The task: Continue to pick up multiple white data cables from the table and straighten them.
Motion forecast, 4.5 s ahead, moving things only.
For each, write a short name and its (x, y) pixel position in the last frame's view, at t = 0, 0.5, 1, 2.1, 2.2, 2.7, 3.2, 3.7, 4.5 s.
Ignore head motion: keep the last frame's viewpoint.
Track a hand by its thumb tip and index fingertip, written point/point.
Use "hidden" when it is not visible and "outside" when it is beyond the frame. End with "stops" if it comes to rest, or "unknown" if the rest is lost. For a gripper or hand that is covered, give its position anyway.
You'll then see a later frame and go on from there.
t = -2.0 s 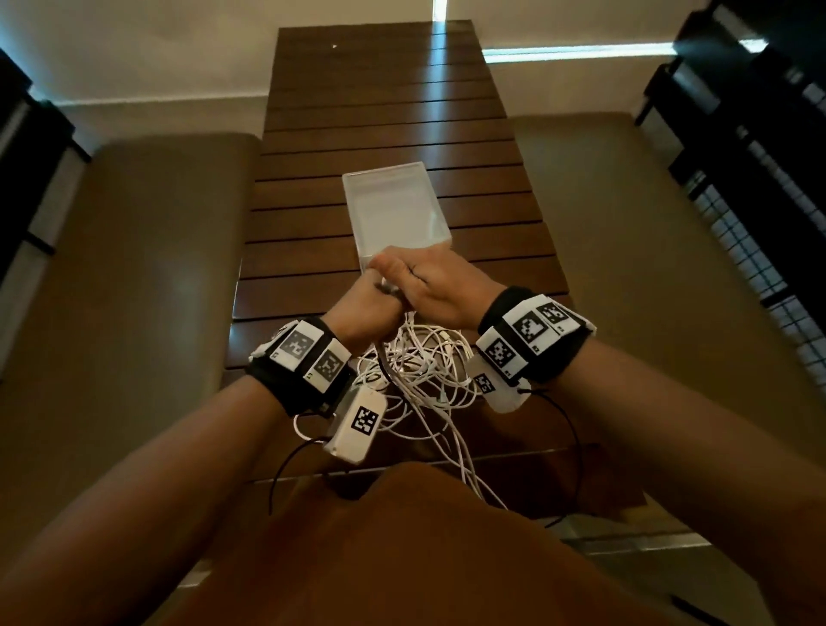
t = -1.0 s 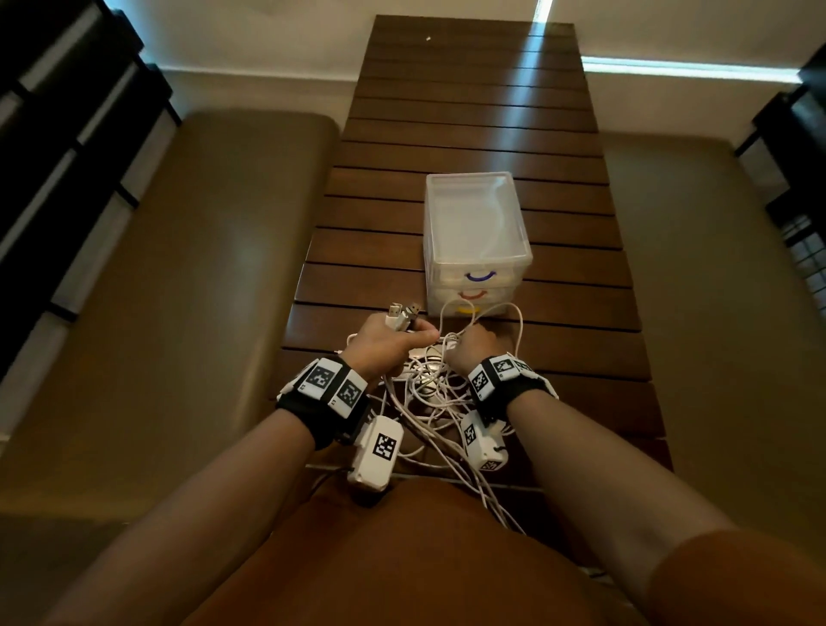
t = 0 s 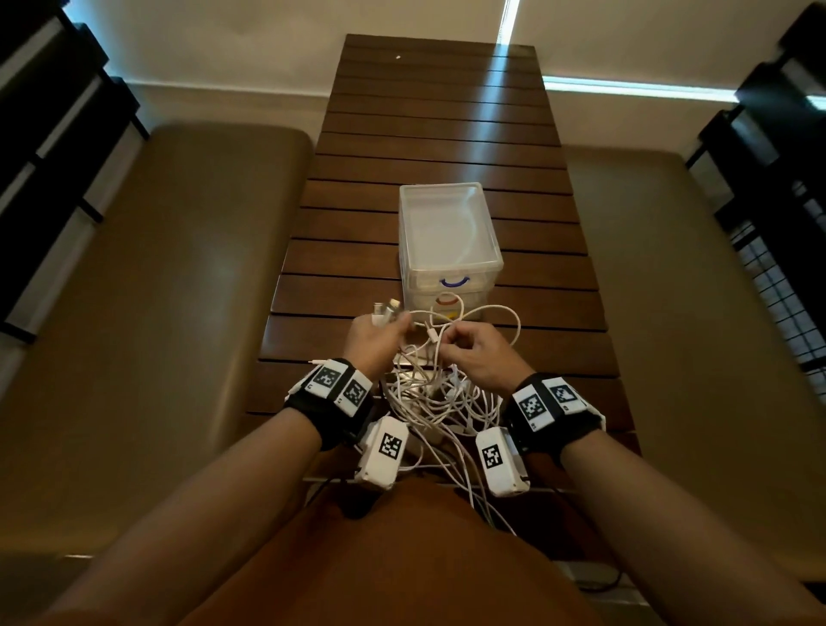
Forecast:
bunch of white data cables: (431, 387) (433, 384) (440, 380) (443, 381) (443, 381) (444, 380) (427, 378) (435, 389) (454, 391)
left hand: (414, 316)/(415, 328) (437, 313)/(442, 319) (424, 283)/(439, 292) (460, 326)/(461, 326) (451, 326)/(451, 322) (450, 322)/(455, 321) (426, 266)/(450, 277) (430, 315)/(445, 320) (467, 318)/(469, 325)
right hand: (435, 349)/(438, 355) (432, 332)/(445, 304) (482, 336)/(465, 310) (442, 292)/(436, 277) (441, 291)/(434, 276) (438, 285)/(425, 277) (442, 374)/(415, 347) (458, 303)/(446, 299) (467, 301)/(457, 310)

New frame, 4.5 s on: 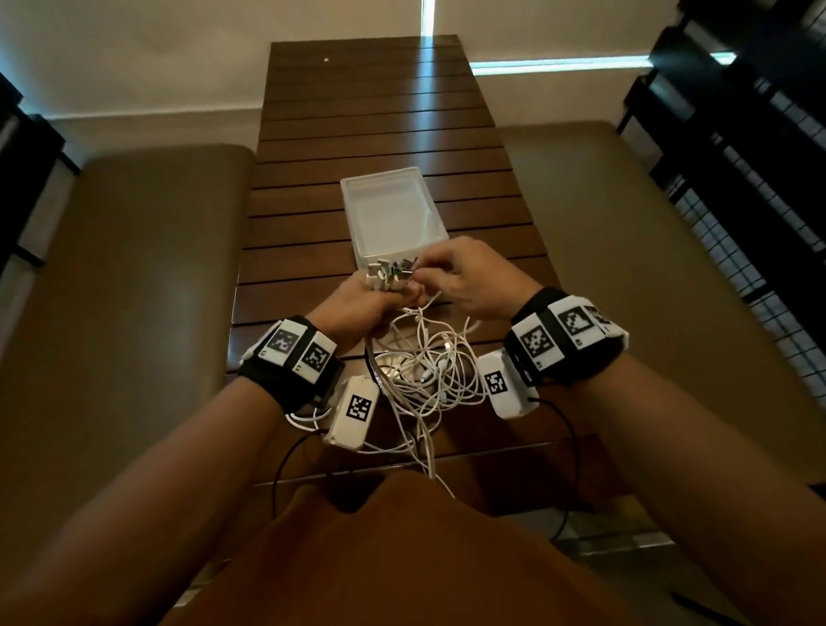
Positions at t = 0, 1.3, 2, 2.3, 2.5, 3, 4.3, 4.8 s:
bunch of white data cables: (416, 361) (404, 369) (400, 369) (392, 370) (398, 365) (400, 366) (415, 370) (493, 371)
left hand: (417, 291)/(419, 296) (421, 304)/(417, 312) (410, 312)/(419, 311) (394, 322)/(404, 323) (408, 313)/(413, 314) (405, 308)/(410, 313) (438, 252)/(438, 276) (587, 258)/(594, 294)
right hand: (414, 273)/(406, 284) (492, 212)/(476, 175) (434, 280)/(416, 246) (453, 228)/(448, 240) (415, 302)/(402, 304) (492, 203)/(483, 209) (487, 432)/(490, 418) (649, 468)/(650, 482)

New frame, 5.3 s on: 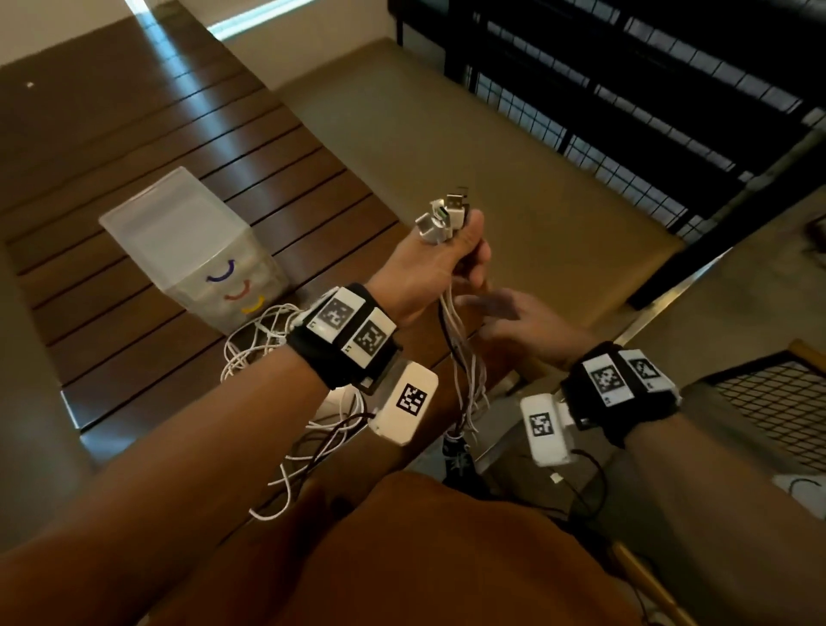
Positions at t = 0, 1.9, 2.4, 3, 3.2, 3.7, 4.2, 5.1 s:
bunch of white data cables: (456, 333) (301, 358) (225, 373) (224, 429) (215, 435) (239, 409) (232, 383) (252, 378)
left hand: (476, 215)/(482, 254) (289, 270)/(286, 271) (50, 298)/(107, 304) (78, 351)/(131, 359) (69, 354)/(126, 359) (112, 333)/(156, 340) (233, 322)/(235, 314) (217, 324)/(222, 310)
right hand: (471, 328)/(453, 300) (188, 178)/(177, 212) (276, 338)/(307, 389) (315, 350)/(309, 360) (323, 353)/(342, 347) (327, 371)/(342, 363) (201, 281)/(208, 284) (225, 313)/(233, 301)

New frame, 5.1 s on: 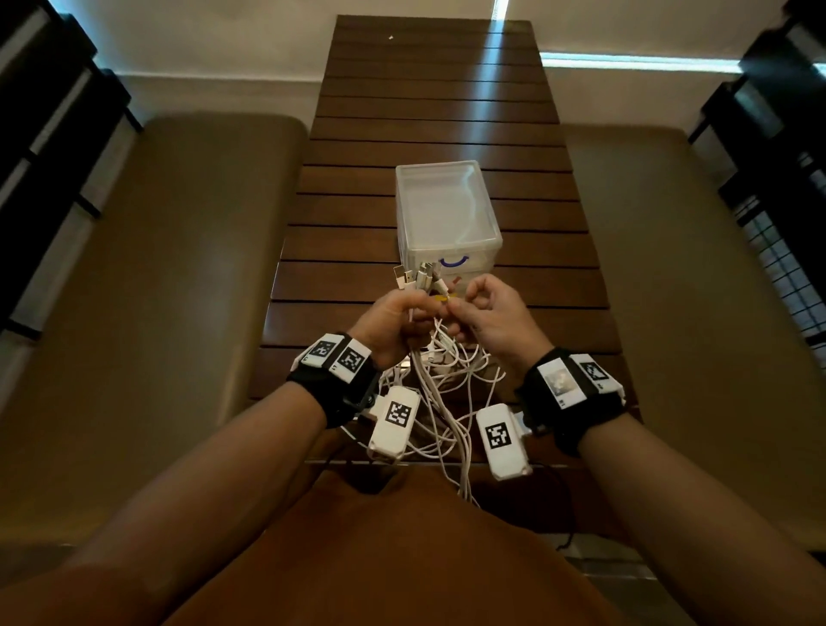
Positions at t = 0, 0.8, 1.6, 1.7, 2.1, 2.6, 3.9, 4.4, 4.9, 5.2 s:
bunch of white data cables: (432, 367) (431, 363) (454, 361) (456, 359) (458, 364) (455, 362) (450, 365) (444, 361) (450, 364) (452, 364)
left hand: (442, 308)/(451, 298) (435, 245)/(423, 287) (474, 290)/(483, 291) (469, 287)/(476, 287) (497, 302)/(497, 304) (481, 322)/(482, 318) (465, 319)/(472, 313) (453, 323)/(460, 321) (475, 320)/(476, 318) (462, 329)/(468, 320)
right hand: (448, 301)/(464, 297) (460, 352)/(465, 367) (493, 316)/(485, 326) (504, 316)/(489, 321) (501, 311)/(495, 297) (530, 262)/(527, 257) (483, 302)/(474, 305) (517, 279)/(514, 226) (545, 241)/(529, 245) (626, 200)/(605, 202)

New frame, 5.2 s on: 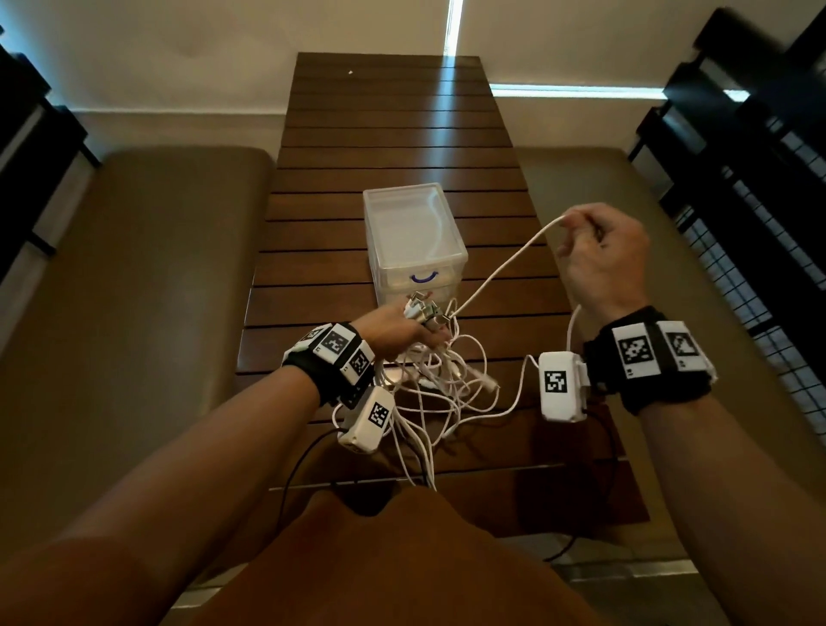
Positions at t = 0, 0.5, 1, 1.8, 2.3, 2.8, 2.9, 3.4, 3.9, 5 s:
bunch of white data cables: (429, 374) (426, 377) (425, 372) (420, 378) (420, 376) (423, 379) (422, 381) (440, 381) (541, 418) (609, 469)
left hand: (436, 340)/(441, 332) (444, 334)/(451, 334) (430, 332)/(432, 326) (440, 334)/(440, 327) (445, 321)/(444, 317) (446, 334)/(455, 331) (437, 337)/(443, 334) (472, 288)/(487, 300) (656, 341)/(677, 367) (714, 436)/(714, 462)
right hand: (573, 213)/(555, 215) (467, 302)/(461, 308) (563, 283)/(553, 287) (450, 323)/(450, 331) (521, 282)/(520, 224) (468, 300)/(464, 317) (497, 271)/(488, 289) (497, 423)/(508, 440) (682, 549)/(662, 563) (570, 521)/(570, 500)

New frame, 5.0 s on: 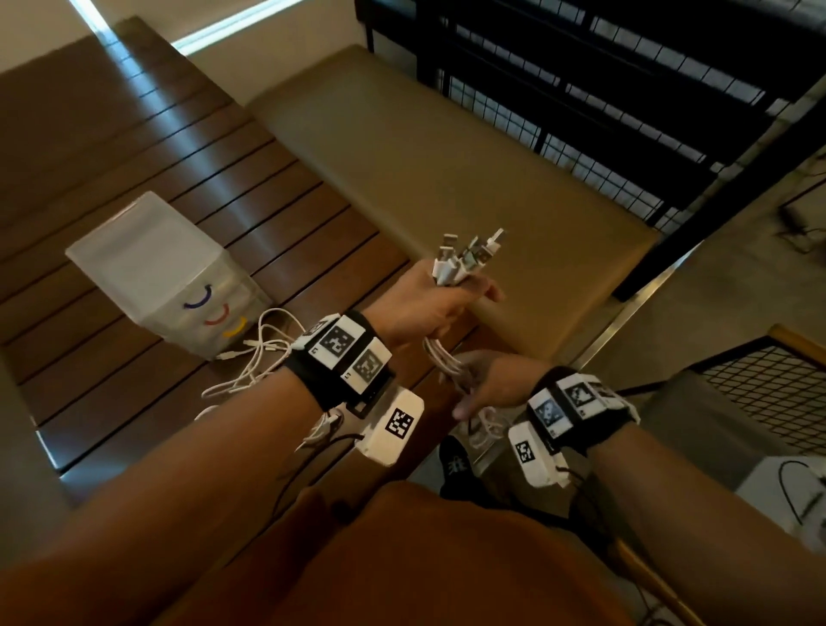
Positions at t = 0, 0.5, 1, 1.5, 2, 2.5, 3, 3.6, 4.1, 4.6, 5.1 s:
bunch of white data cables: (445, 355) (397, 378) (327, 388) (283, 378) (231, 383) (235, 439) (245, 421) (245, 421) (244, 402) (247, 400) (246, 394)
left hand: (483, 280)/(492, 301) (391, 311)/(397, 319) (304, 311)/(295, 286) (266, 292)/(259, 302) (95, 302)/(128, 312) (125, 385)/(151, 379) (147, 384)/(172, 378) (215, 375)/(221, 364) (224, 395)/(219, 393) (182, 327)/(198, 321) (113, 303)/(152, 318)
right hand: (454, 411)/(447, 394) (316, 243)/(318, 288) (206, 279)/(256, 318) (203, 212)/(187, 256) (308, 370)/(328, 389) (253, 409)/(266, 420) (295, 390)/(303, 384) (260, 370)/(259, 377) (220, 194)/(188, 185) (179, 334)/(192, 317) (223, 354)/(230, 344)

